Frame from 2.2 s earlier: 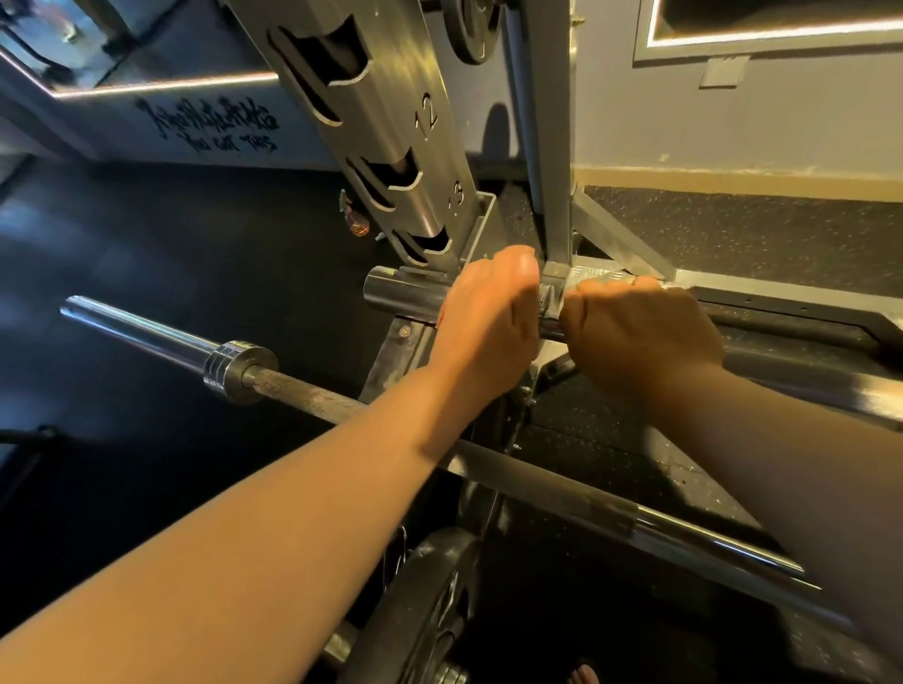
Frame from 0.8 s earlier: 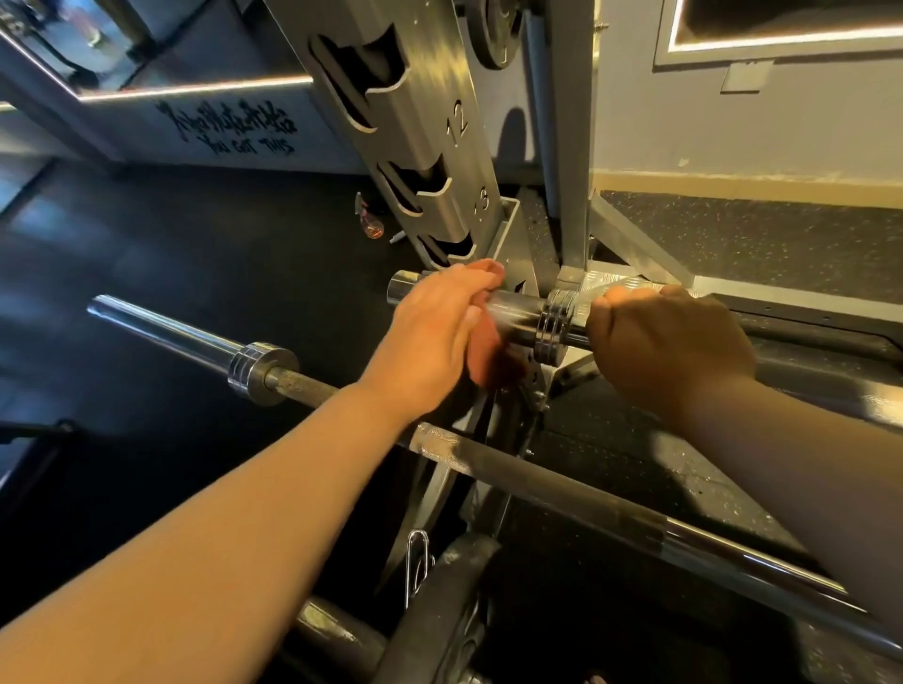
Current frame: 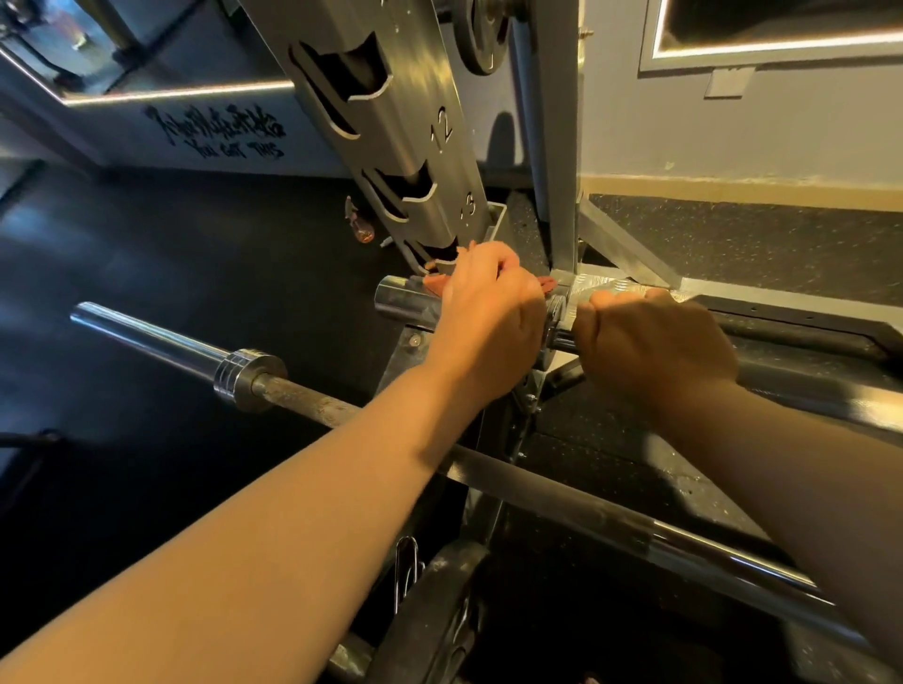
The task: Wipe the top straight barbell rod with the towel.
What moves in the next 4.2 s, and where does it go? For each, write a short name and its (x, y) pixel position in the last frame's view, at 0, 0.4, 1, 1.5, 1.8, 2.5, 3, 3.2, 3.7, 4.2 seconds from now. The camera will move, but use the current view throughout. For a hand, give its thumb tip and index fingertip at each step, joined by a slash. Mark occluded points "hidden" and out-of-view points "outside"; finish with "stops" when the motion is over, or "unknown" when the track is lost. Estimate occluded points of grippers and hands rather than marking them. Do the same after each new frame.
red-orange towel: (483, 283) (475, 280) (412, 277) (446, 287) (495, 289) (510, 284) (506, 283) (451, 284) (441, 278) (427, 284)
left hand: (530, 304)/(521, 290) (505, 329)/(517, 312) (418, 297)/(424, 278) (461, 310)/(466, 277) (516, 323)/(539, 303) (533, 297)/(530, 294) (536, 302)/(543, 294) (456, 306)/(479, 296) (444, 302)/(468, 289) (426, 305)/(445, 300)
right hand: (584, 298)/(610, 332) (588, 296)/(607, 329) (586, 296)/(614, 335) (586, 301)/(611, 336) (580, 310)/(608, 332) (582, 315)/(612, 332) (576, 315)/(600, 323) (584, 310)/(612, 330) (587, 308)/(617, 331) (599, 311)/(623, 334)

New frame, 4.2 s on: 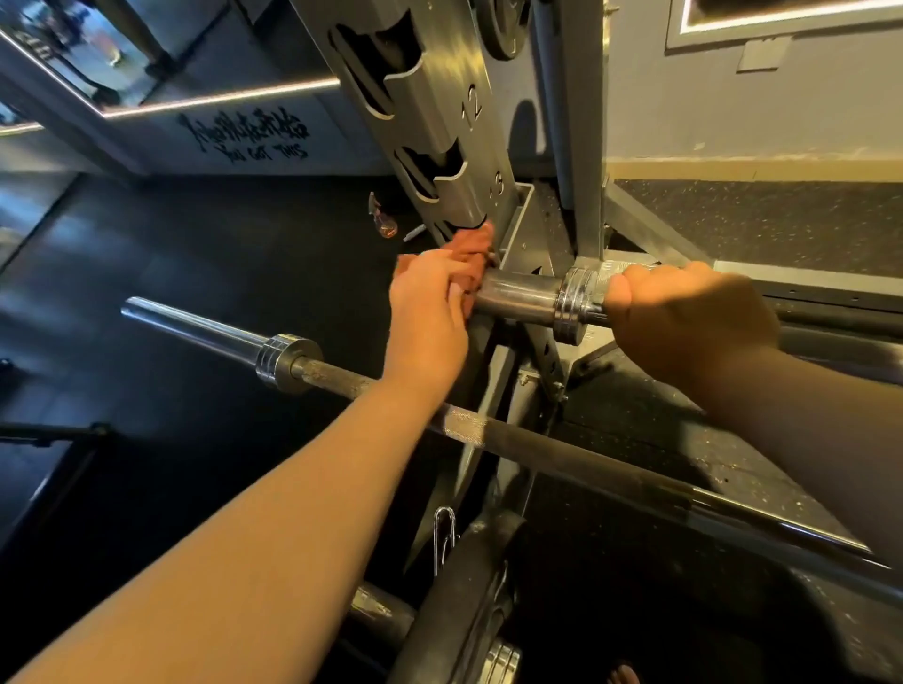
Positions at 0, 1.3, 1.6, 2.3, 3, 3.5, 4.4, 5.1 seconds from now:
red-orange towel: (457, 262) (530, 271) (521, 268) (463, 259) (543, 264) (416, 381) (328, 355) (406, 382)
left hand: (457, 283)/(475, 278) (538, 291)/(556, 274) (556, 325)/(566, 278) (457, 267)/(474, 255) (546, 301)/(565, 290) (419, 397)/(442, 399) (340, 380)/(354, 368) (422, 395)/(442, 381)
right hand: (631, 283)/(657, 306) (633, 288)/(645, 301) (634, 298)/(646, 309) (620, 293)/(654, 309) (637, 294)/(654, 308) (626, 277)/(649, 289) (571, 431)/(604, 352) (587, 423)/(603, 362)

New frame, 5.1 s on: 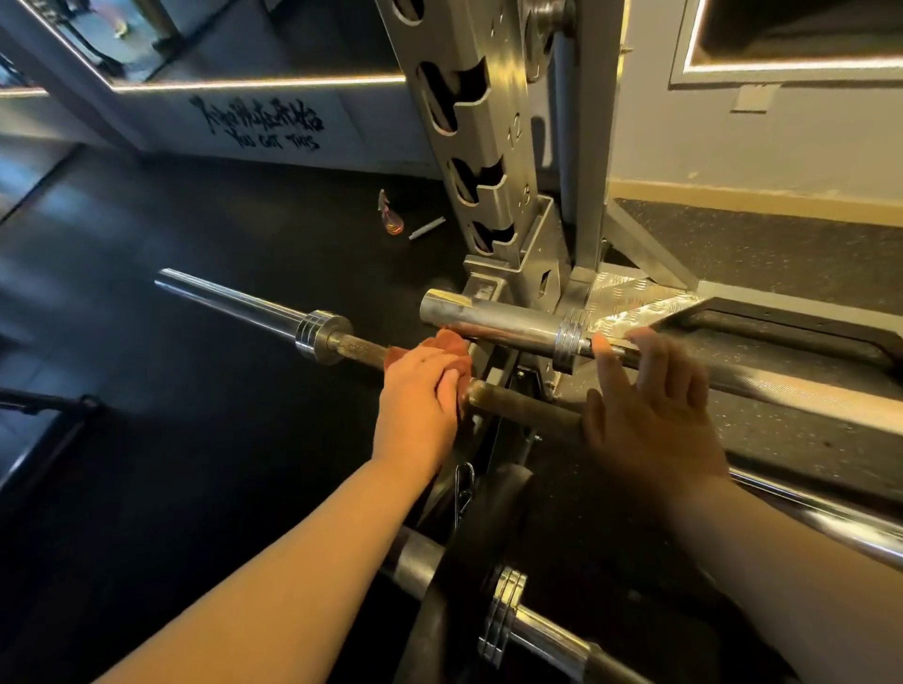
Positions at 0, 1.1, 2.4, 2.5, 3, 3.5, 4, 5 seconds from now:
red-orange towel: (437, 355) (500, 384) (578, 433) (567, 419) (550, 391) (624, 417) (658, 422) (694, 428)
left hand: (451, 367)/(468, 357) (489, 365)/(501, 370) (578, 410)/(590, 424) (574, 408)/(579, 415) (545, 381)/(538, 389) (625, 407)/(623, 414) (668, 443)/(663, 426) (712, 447)/(708, 433)
right hand: (590, 396)/(605, 349) (590, 390)/(597, 352) (597, 399)/(591, 391) (598, 402)/(596, 402) (644, 420)/(640, 382) (660, 397)/(662, 369) (674, 416)/(708, 344) (804, 449)/(836, 365)

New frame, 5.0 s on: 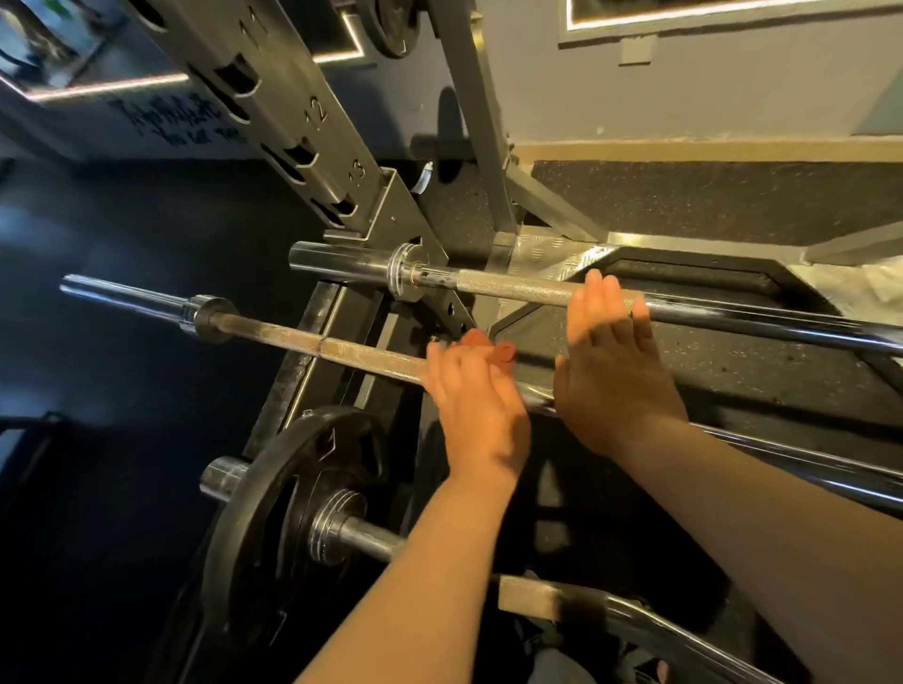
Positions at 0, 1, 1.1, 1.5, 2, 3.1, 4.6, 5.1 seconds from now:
red-orange towel: (483, 353) (603, 370) (559, 374) (615, 369) (594, 381) (587, 395) (900, 472) outside
left hand: (489, 365)/(500, 357) (610, 408)/(624, 373) (545, 400)/(557, 375) (619, 409)/(624, 385) (605, 394)/(600, 376) (582, 413)/(575, 395) (883, 489)/(882, 447) outside
right hand: (559, 358)/(583, 287) (646, 357)/(659, 287) (650, 350)/(660, 288) (660, 352)/(662, 296) (719, 395)/(756, 317) (774, 407)/(754, 338) outside outside/(874, 396)

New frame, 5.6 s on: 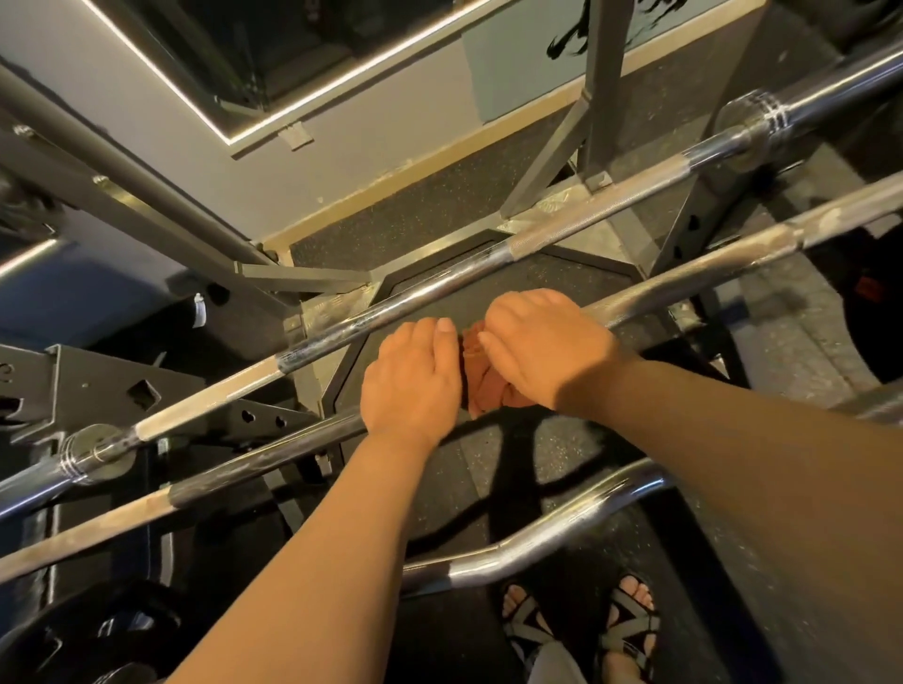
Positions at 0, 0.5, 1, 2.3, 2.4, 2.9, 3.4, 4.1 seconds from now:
red-orange towel: (490, 374) (560, 331) (583, 306) (784, 206) (758, 215) (667, 262) (699, 246) (809, 204)
left hand: (445, 322)/(453, 344) (503, 300)/(501, 322) (524, 299)/(517, 325) (604, 263)/(590, 222) (609, 254)/(592, 209) (607, 259)/(591, 212) (611, 263)/(590, 217) (615, 262)/(593, 217)
right hand: (488, 331)/(501, 339) (539, 331)/(568, 311) (585, 311)/(593, 295) (810, 206)/(800, 198) (757, 228)/(750, 215) (683, 264)/(674, 258) (704, 266)/(692, 244) (837, 196)/(811, 191)

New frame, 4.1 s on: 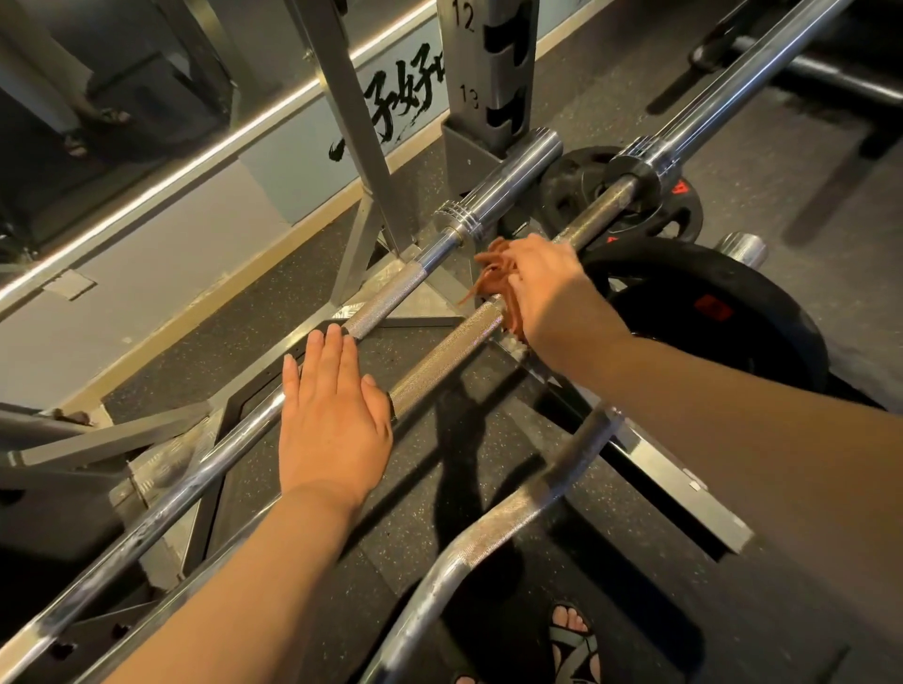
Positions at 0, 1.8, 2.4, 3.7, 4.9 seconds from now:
red-orange towel: (499, 282) (520, 271) (443, 357) hidden hidden
left hand: (368, 372)/(347, 330) (368, 375)/(347, 333) (353, 409)/(344, 369) unknown
right hand: (511, 275)/(500, 271) (487, 310)/(471, 295) (406, 390)/(382, 378) unknown

